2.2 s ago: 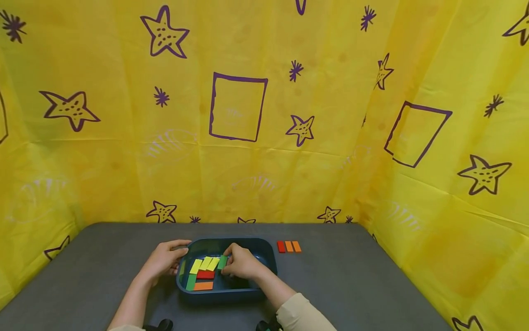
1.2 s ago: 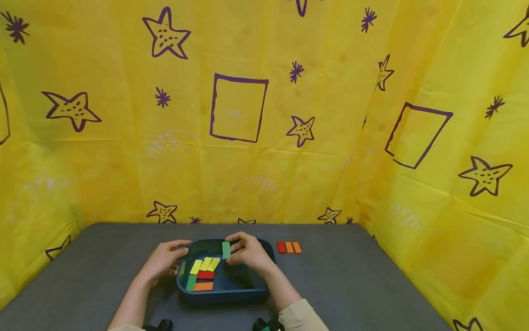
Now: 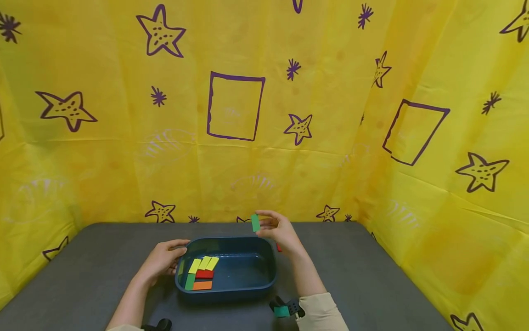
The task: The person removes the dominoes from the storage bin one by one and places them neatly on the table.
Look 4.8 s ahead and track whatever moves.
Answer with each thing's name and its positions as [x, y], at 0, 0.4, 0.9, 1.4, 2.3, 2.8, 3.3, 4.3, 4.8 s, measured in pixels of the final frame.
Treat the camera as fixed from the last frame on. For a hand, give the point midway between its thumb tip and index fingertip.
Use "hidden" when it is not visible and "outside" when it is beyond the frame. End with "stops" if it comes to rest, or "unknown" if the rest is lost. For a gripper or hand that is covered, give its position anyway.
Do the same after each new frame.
green domino: [255, 222] [268, 219] [283, 218] [295, 223] [304, 237] [304, 242] stops
right hand: [253, 225] [266, 220] [283, 219] [295, 225] [305, 241] [305, 246] [305, 248] [301, 238] [287, 228]

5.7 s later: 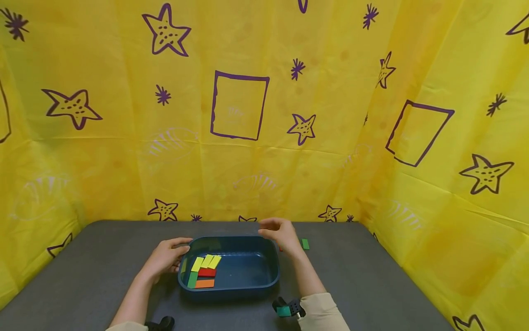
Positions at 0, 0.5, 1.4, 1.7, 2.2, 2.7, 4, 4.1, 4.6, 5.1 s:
orange domino: [205, 283] [205, 283] [205, 283] [205, 283] [205, 283] [205, 284] [204, 281] [204, 280] [207, 265] [215, 251]
right hand: [256, 229] [238, 240] [215, 261] [208, 272] [203, 282] [205, 288] [204, 284] [203, 282] [206, 269] [214, 256]

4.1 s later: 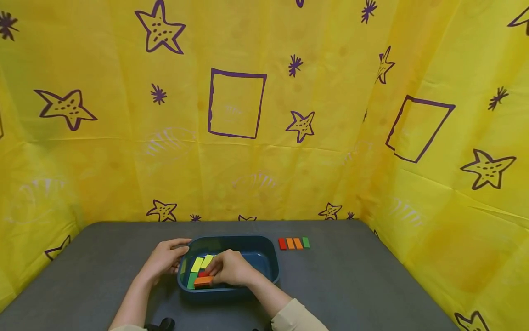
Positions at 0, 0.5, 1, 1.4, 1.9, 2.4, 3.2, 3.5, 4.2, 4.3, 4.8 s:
orange domino: [203, 280] [207, 265] [214, 252] [231, 232] [257, 214] [273, 209] [300, 211] [305, 214] [313, 226] [313, 228] [314, 239]
right hand: [203, 283] [205, 270] [213, 256] [230, 237] [256, 219] [273, 214] [300, 215] [305, 219] [313, 231] [313, 233] [315, 242]

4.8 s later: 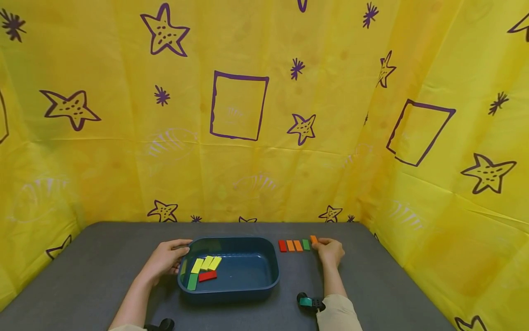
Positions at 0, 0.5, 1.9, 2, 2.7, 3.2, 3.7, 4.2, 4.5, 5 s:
right hand: [315, 244] [315, 247] [316, 243] [315, 241] [300, 227] [282, 223] [259, 228] [240, 237] [228, 247] [212, 260]

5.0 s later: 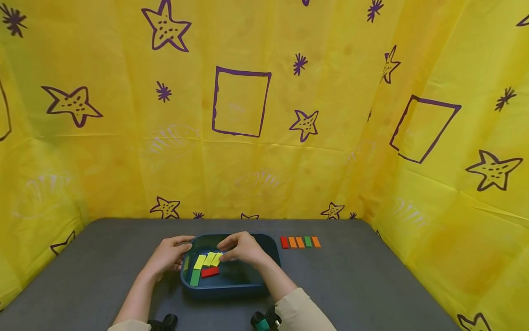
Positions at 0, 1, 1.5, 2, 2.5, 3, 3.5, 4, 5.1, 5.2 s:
red domino: [210, 271] [210, 271] [210, 273] [209, 272] [210, 263] [213, 247] [218, 239] [238, 217] [289, 202] [292, 202]
right hand: [215, 256] [208, 276] [209, 279] [210, 276] [210, 265] [213, 250] [217, 242] [239, 220] [289, 204] [293, 205]

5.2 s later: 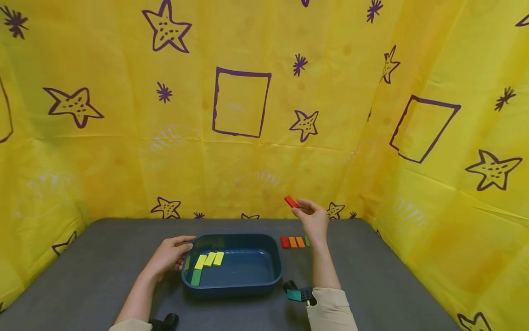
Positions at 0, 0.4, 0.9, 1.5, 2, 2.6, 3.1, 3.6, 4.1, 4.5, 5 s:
red domino: [292, 202] [312, 206] [324, 220] [324, 232] [324, 240] stops
right hand: [293, 205] [313, 209] [324, 224] [326, 237] [326, 244] [326, 245] [328, 239] [319, 224] [299, 216] [277, 216] [251, 221]

